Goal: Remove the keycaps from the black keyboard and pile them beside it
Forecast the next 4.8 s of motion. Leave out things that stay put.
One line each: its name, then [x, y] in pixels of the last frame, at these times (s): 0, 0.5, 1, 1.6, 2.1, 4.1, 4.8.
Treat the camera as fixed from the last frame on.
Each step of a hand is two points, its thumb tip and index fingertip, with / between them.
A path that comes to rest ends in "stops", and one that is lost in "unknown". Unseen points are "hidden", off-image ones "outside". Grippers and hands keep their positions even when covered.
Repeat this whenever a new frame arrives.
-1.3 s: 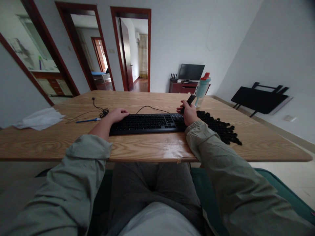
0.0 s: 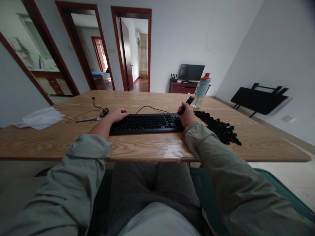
black keycap puller tool: [187, 105] [187, 106] [183, 104] [174, 106] [182, 111] [216, 112] [198, 93]
right hand: [183, 100]/[184, 106] [181, 104]/[183, 108] [177, 104]/[179, 108] [170, 104]/[174, 109] [177, 114]/[179, 113] [214, 116]/[215, 115] [191, 92]/[189, 99]

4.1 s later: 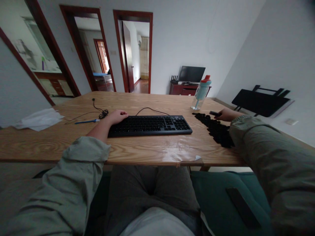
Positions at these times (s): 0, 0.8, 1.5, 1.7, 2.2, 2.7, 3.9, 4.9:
black keycap puller tool: [217, 114] [198, 95] [189, 112] [190, 112] [191, 112] [192, 112] [178, 106] [193, 98]
right hand: [215, 118]/[216, 118] [191, 94]/[189, 101] [178, 114]/[178, 115] [179, 115]/[179, 116] [179, 117]/[180, 115] [179, 116]/[180, 114] [170, 109]/[171, 112] [181, 100]/[179, 104]

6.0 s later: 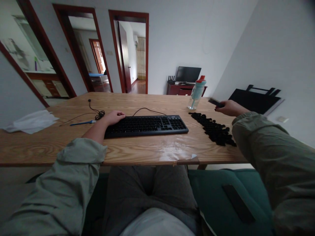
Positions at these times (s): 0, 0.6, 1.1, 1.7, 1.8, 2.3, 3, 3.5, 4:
black keycap puller tool: [218, 104] [209, 108] [198, 96] [191, 107] [194, 106] [192, 107] [192, 107] [192, 107] [189, 106]
right hand: [215, 111]/[216, 110] [208, 113]/[210, 113] [191, 96]/[189, 97] [188, 103]/[189, 102] [191, 102]/[193, 102] [191, 104]/[193, 103] [191, 104]/[192, 104] [191, 103]/[193, 103] [188, 103]/[189, 103]

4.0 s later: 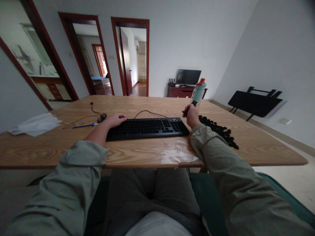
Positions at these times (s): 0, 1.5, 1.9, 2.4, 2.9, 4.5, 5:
black keycap puller tool: [190, 108] [182, 106] [181, 106] [172, 106] hidden hidden hidden
right hand: [188, 105]/[190, 106] [176, 107]/[179, 110] [176, 106]/[178, 111] [169, 107]/[171, 111] unknown

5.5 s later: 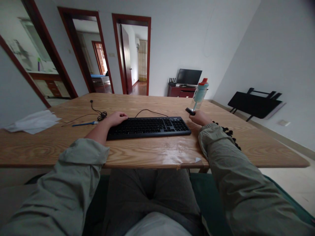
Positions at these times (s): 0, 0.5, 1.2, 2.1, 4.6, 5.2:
black keycap puller tool: hidden [183, 115] [191, 105] [188, 107] [187, 107] [192, 109]

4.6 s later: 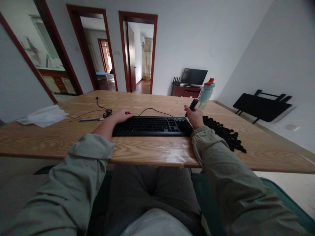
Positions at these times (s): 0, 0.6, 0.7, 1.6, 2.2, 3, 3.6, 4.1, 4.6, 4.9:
black keycap puller tool: [192, 107] [196, 109] [197, 111] [198, 108] [195, 108] [196, 109] [194, 111] [191, 106] [191, 107] [186, 106]
right hand: [185, 106]/[185, 111] [189, 108]/[190, 115] [189, 109]/[190, 116] [190, 106]/[192, 113] [187, 106]/[190, 115] [189, 108]/[189, 116] [187, 112]/[189, 119] [185, 109]/[184, 112] [184, 106]/[184, 110] [182, 106]/[181, 111]

